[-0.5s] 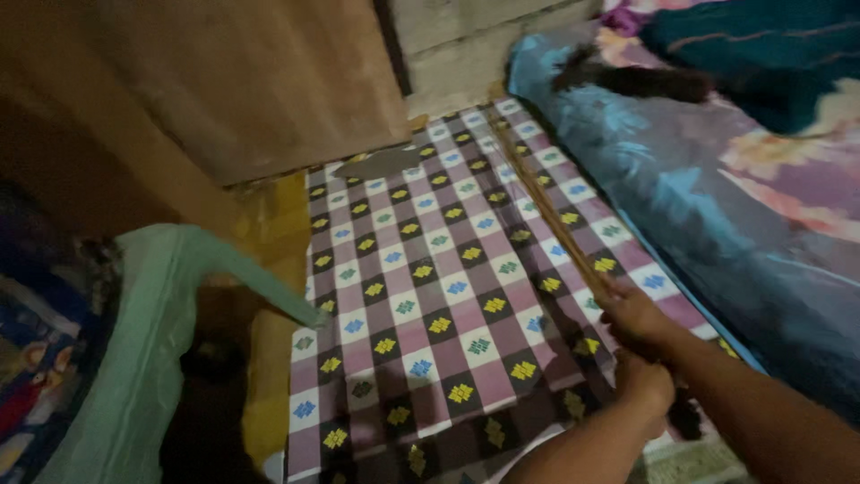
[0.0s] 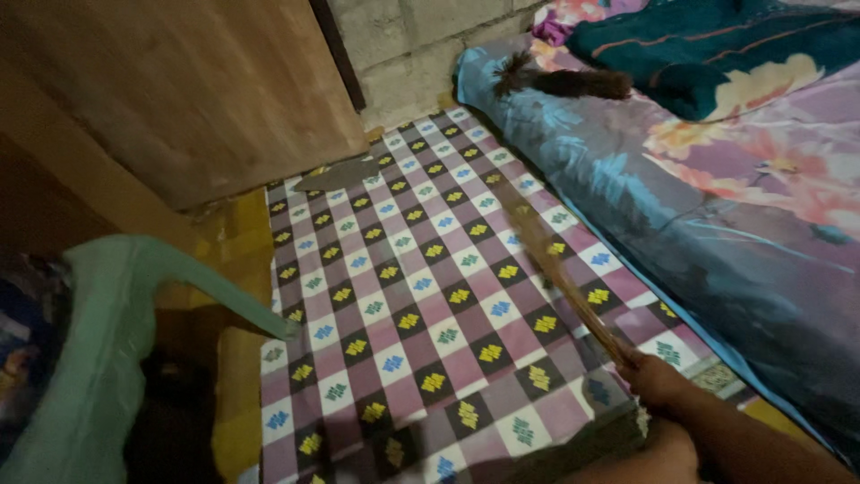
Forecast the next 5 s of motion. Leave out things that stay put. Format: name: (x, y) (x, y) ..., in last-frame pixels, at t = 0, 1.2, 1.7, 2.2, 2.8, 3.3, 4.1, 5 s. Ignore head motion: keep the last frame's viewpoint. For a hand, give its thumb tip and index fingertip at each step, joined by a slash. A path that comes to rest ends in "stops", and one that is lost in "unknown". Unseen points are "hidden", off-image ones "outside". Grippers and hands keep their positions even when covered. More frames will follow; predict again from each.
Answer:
stick broom: (585, 309) (705, 305) (661, 295) (589, 312) (605, 298) (607, 255) (605, 234) (600, 244)
left hand: (686, 365)/(671, 360) (778, 319)/(781, 338) (755, 328)/(759, 341) (644, 336)/(636, 344) (641, 348)/(624, 347) (648, 291)/(645, 293) (681, 277)/(628, 281) (671, 299)/(651, 304)
right hand: (621, 369)/(623, 353) (767, 410)/(752, 371) (770, 382)/(746, 341) (681, 388)/(663, 368) (655, 401)/(652, 368) (667, 354)/(659, 320) (634, 307)/(635, 302) (635, 349)/(635, 337)

